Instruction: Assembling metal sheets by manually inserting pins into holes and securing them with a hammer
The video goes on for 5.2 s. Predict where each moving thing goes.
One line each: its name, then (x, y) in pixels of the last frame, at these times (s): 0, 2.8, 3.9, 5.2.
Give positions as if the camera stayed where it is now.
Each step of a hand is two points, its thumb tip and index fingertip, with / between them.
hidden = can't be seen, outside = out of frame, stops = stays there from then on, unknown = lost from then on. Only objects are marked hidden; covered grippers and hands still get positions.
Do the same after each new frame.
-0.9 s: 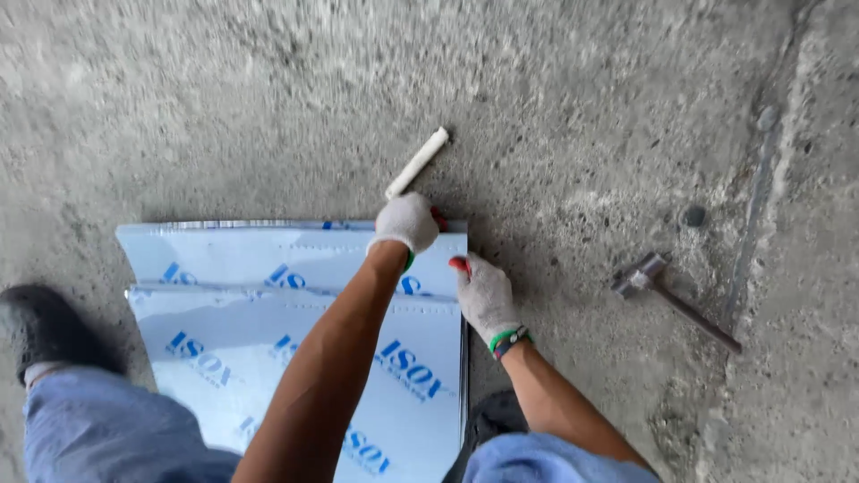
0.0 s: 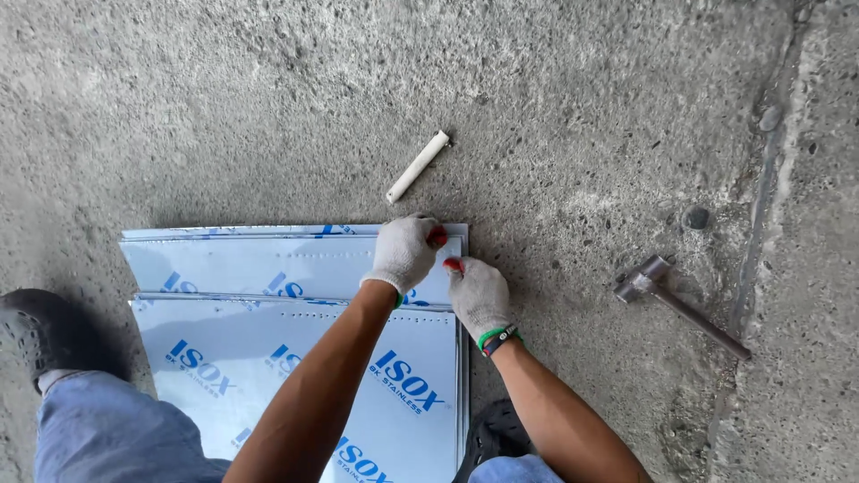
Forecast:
blue-film ISOX steel sheets: (295, 329) (284, 398) (301, 334) (303, 339)
left hand: (437, 246)/(439, 240) (399, 180)/(406, 176) (446, 257)/(432, 265) (415, 248)/(413, 252)
right hand: (445, 262)/(452, 274) (454, 359)/(460, 374) (462, 327)/(454, 353) (449, 316)/(459, 335)

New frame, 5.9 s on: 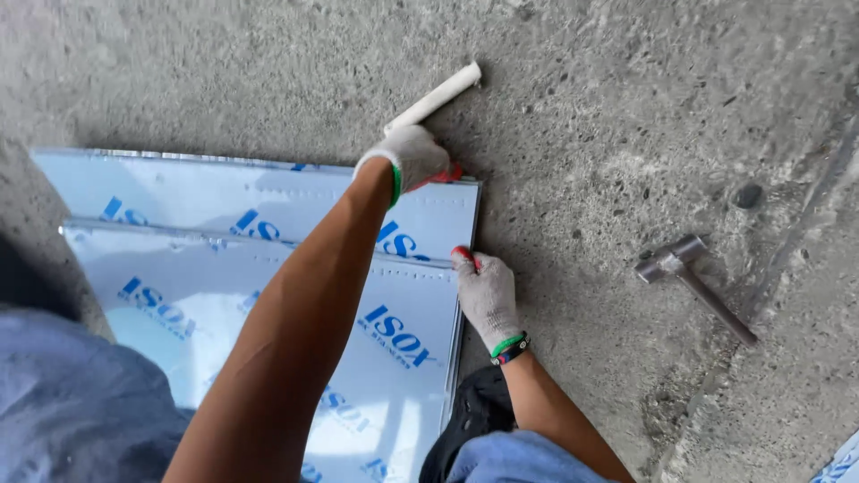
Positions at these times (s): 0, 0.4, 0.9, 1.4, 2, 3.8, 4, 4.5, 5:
small steel sledge hammer: (690, 279) (690, 279) (679, 276) (526, 233) (504, 235) (518, 236) (518, 236) (534, 244) (493, 266)
white cylindrical punch tool: (432, 99) (432, 99) (432, 99) (432, 99) (432, 99) (432, 99) (432, 99) (439, 66) (447, 187)
blue-film ISOX steel sheets: (268, 268) (269, 263) (250, 254) stops
left hand: (413, 160)/(413, 162) (411, 170)/(415, 165) (447, 181)/(434, 182) (448, 191)/(444, 181) (448, 179)/(445, 172) (452, 179)/(458, 158) (413, 129)/(424, 113) (444, 117)/(432, 97) (453, 195)/(443, 199)
right hand: (453, 252)/(454, 270) (451, 248)/(460, 281) (673, 293)/(684, 279) (533, 226)/(504, 239) (502, 228)/(484, 253) unknown

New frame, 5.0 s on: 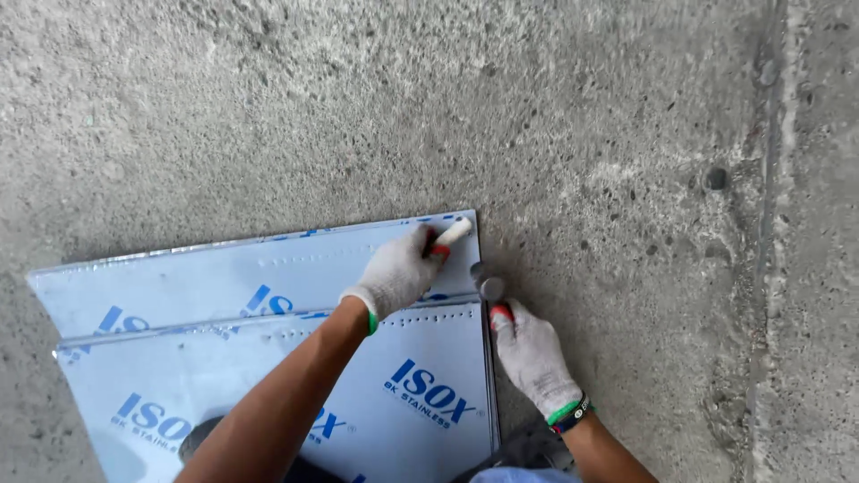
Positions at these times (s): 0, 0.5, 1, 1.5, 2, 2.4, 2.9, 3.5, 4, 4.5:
small steel sledge hammer: (497, 303) (536, 281) (544, 263) (537, 277) (794, 384) (531, 254) (528, 273) (516, 233) (500, 259) (502, 248)
white cylindrical punch tool: (447, 239) (466, 236) (459, 249) (455, 252) (447, 227) (438, 239) (448, 247) (426, 234) (425, 247) (424, 239)
left hand: (447, 245)/(437, 250) (445, 251)/(442, 236) (445, 264)/(444, 250) (430, 250)/(435, 228) (434, 253)/(429, 243) (433, 249)/(426, 242) (428, 253)/(432, 240) (416, 254)/(413, 247) (417, 258)/(414, 248) (408, 257)/(413, 237)
right hand: (494, 306)/(495, 309) (535, 304)/(528, 313) (533, 277)/(545, 300) (535, 280)/(543, 297) (591, 333)/(581, 361) (533, 287)/(527, 291) (513, 283)/(526, 301) (511, 268)/(516, 294) (503, 280)/(515, 305) (498, 276)/(519, 287)

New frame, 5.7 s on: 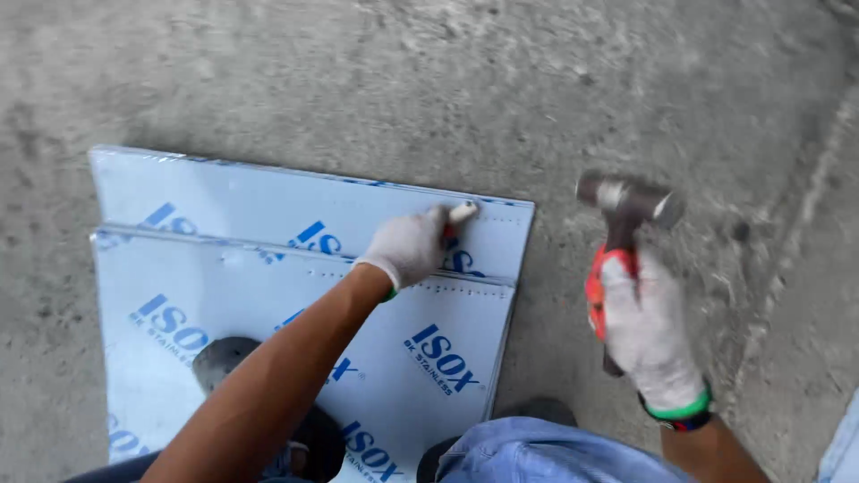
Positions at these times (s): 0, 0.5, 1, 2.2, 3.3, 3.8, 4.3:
small steel sledge hammer: (621, 235) (544, 251) (528, 256) (603, 206) (625, 201) (608, 213) (544, 204)
white cylindrical punch tool: (458, 216) (467, 231) (461, 238) (444, 227) (436, 229) (436, 233) (431, 218)
left hand: (445, 252)/(452, 237) (435, 242)/(442, 231) (429, 238)/(435, 229) (430, 249)/(424, 241) (410, 241)/(413, 234) (414, 252)/(413, 244) (415, 247)/(414, 233)
right hand: (612, 288)/(604, 305) (526, 280)/(531, 286) (514, 274)/(522, 291) (582, 235)/(569, 277) (562, 241)/(556, 273) (581, 263)/(563, 253) (538, 256)/(538, 283)

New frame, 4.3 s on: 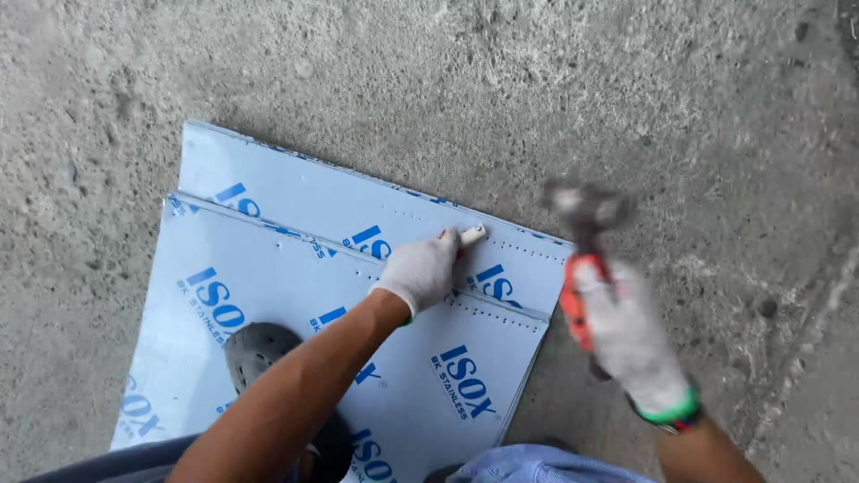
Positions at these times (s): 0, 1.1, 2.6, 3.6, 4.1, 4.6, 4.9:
small steel sledge hammer: (587, 239) (627, 240) (585, 220) (529, 264) (673, 279) (594, 276) (640, 283)
white cylindrical punch tool: (467, 237) (465, 244) (453, 239) (446, 253) (460, 254) (461, 250) (455, 256)
left hand: (448, 262)/(448, 249) (438, 257)/(440, 253) (424, 251)/(430, 245) (442, 269)/(434, 266) (443, 258)/(432, 253) (443, 275)/(436, 262) (437, 276)/(432, 266)
right hand: (573, 286)/(570, 311) (573, 271)/(566, 309) (574, 249)/(566, 289) (525, 306)/(520, 309) (611, 302)/(595, 284) (574, 319)/(559, 309) (605, 315)/(582, 308)

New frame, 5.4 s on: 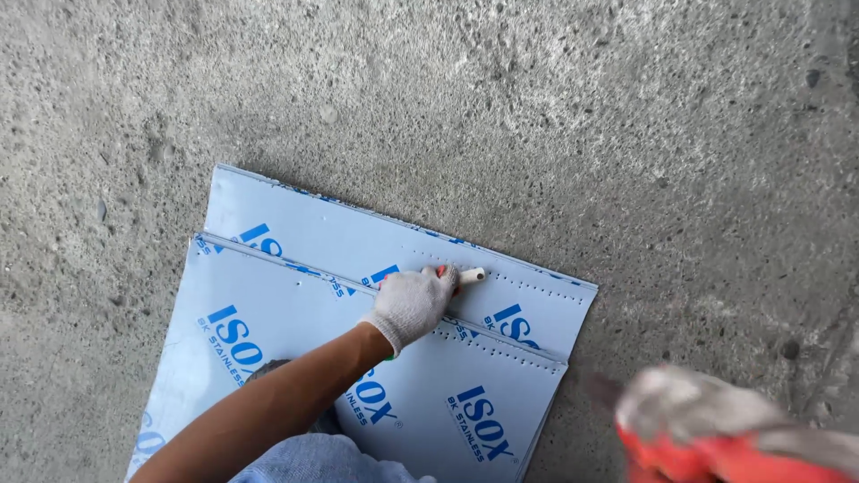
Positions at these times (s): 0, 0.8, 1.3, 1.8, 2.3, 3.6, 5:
small steel sledge hammer: (765, 463) (506, 299) (764, 459) (574, 256) (498, 306) (556, 255) (686, 359)
white cylindrical punch tool: (466, 278) (461, 272) (454, 277) (445, 273) (451, 282) (436, 257) (427, 263)
left hand: (444, 287)/(441, 268) (435, 275)/(436, 266) (442, 287)/(428, 285) (437, 291)/(425, 283) (427, 281)/(424, 275) (422, 287)/(417, 278) (413, 283)/(407, 273)
right hand: (693, 419)/(635, 448) (504, 335)/(516, 322) (678, 377)/(673, 417) (552, 304)/(548, 310) (501, 330)/(501, 332) (543, 309)/(544, 336) (589, 359)/(566, 325)

